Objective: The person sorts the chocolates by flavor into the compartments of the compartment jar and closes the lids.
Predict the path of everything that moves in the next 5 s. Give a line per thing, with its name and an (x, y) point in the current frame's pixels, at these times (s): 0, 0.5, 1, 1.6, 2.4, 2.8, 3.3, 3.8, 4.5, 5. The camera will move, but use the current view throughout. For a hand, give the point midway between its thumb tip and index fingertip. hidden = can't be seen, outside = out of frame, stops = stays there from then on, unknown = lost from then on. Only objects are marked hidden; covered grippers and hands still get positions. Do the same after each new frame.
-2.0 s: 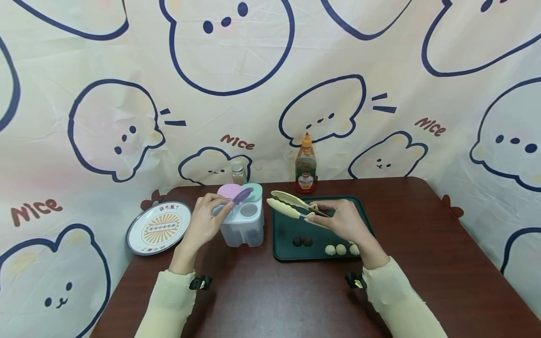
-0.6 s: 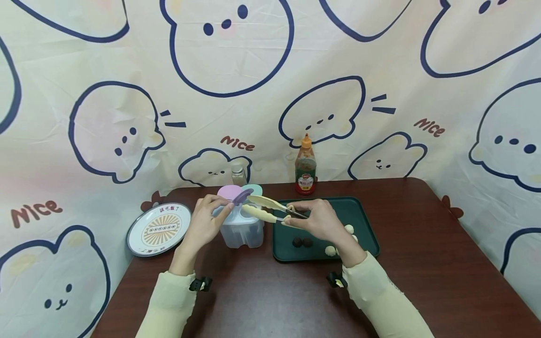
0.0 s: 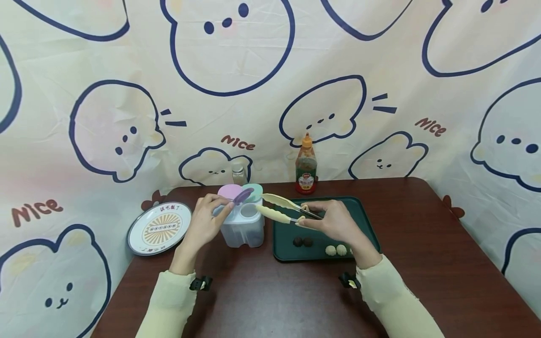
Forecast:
cream kitchen tongs: (296, 214) (316, 223) (331, 233) (339, 244) (339, 242) (339, 243) (339, 239) (333, 230) (313, 219) (296, 214)
dark chocolate ball: (308, 241) (308, 241) (308, 241) (308, 241) (309, 236) (309, 236) (308, 230) (302, 218) (281, 206) (264, 200)
right hand: (294, 214) (313, 222) (328, 232) (336, 245) (339, 246) (336, 244) (336, 239) (330, 229) (311, 219) (294, 215)

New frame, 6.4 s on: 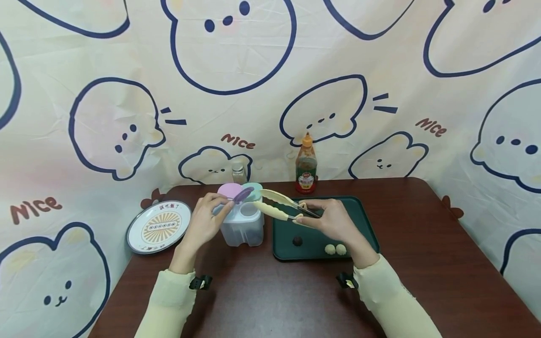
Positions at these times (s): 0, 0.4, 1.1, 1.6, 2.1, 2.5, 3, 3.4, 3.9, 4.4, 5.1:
cream kitchen tongs: (294, 211) (310, 216) (328, 234) (331, 241) (329, 244) (329, 244) (329, 238) (324, 228) (310, 217) (297, 213) (285, 213)
dark chocolate ball: (297, 240) (297, 240) (297, 240) (297, 240) (297, 240) (298, 240) (297, 231) (292, 218) (278, 205) (263, 200) (252, 201)
right hand: (293, 212) (308, 216) (325, 233) (327, 240) (324, 243) (325, 243) (325, 238) (321, 228) (308, 218) (295, 214) (283, 214)

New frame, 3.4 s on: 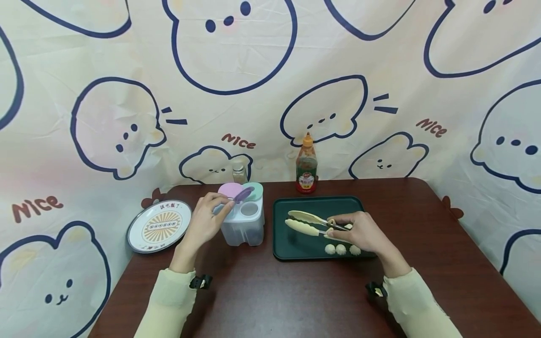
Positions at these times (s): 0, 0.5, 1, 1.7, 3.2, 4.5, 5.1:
cream kitchen tongs: (325, 228) (311, 217) (298, 213) (285, 213) (330, 206) (375, 206) (387, 211)
dark chocolate ball: (292, 218) (278, 205) (264, 200) (253, 201) hidden hidden hidden
right hand: (321, 228) (309, 218) (296, 213) (284, 214) (327, 207) (372, 203) (387, 208)

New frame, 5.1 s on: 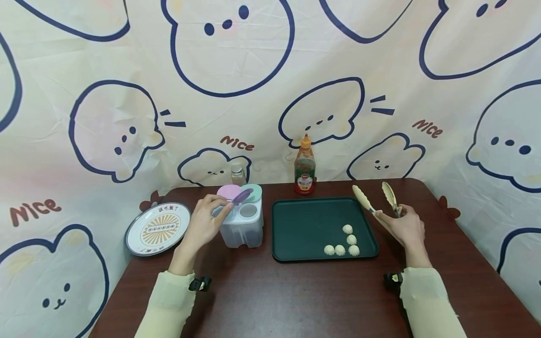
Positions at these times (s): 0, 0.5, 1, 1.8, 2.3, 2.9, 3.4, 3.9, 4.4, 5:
cream kitchen tongs: (385, 211) (387, 217) (389, 219) stops
right hand: (385, 209) (388, 213) (390, 216) (388, 208) (374, 203) (352, 200) (333, 200) (313, 198) (290, 200) (273, 199)

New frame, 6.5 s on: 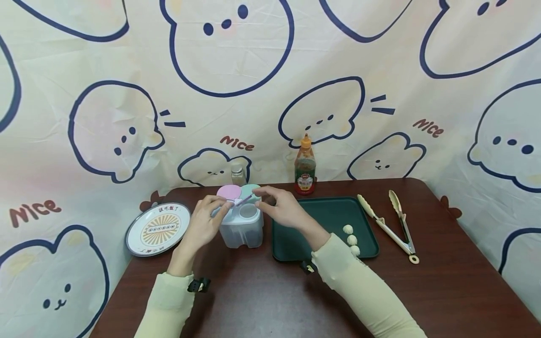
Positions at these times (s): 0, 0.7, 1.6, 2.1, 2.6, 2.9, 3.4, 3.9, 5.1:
left hand: (225, 205) (224, 205) (224, 204) (225, 205) (229, 209) (229, 214) stops
right hand: (249, 198) (249, 207) (248, 210) (248, 211) (250, 209) (258, 205) (265, 204) stops

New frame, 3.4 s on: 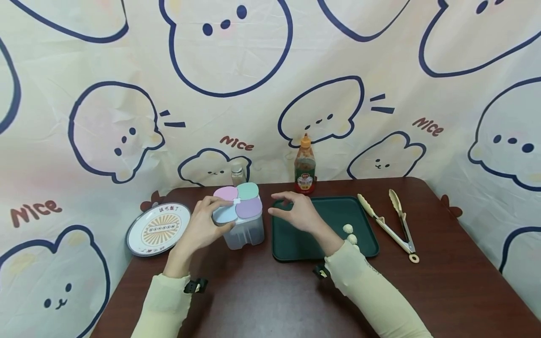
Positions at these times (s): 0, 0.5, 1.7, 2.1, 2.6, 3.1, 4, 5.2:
right hand: (265, 203) (264, 204) (264, 205) (264, 205) (262, 207) (263, 207) (258, 211) (252, 215)

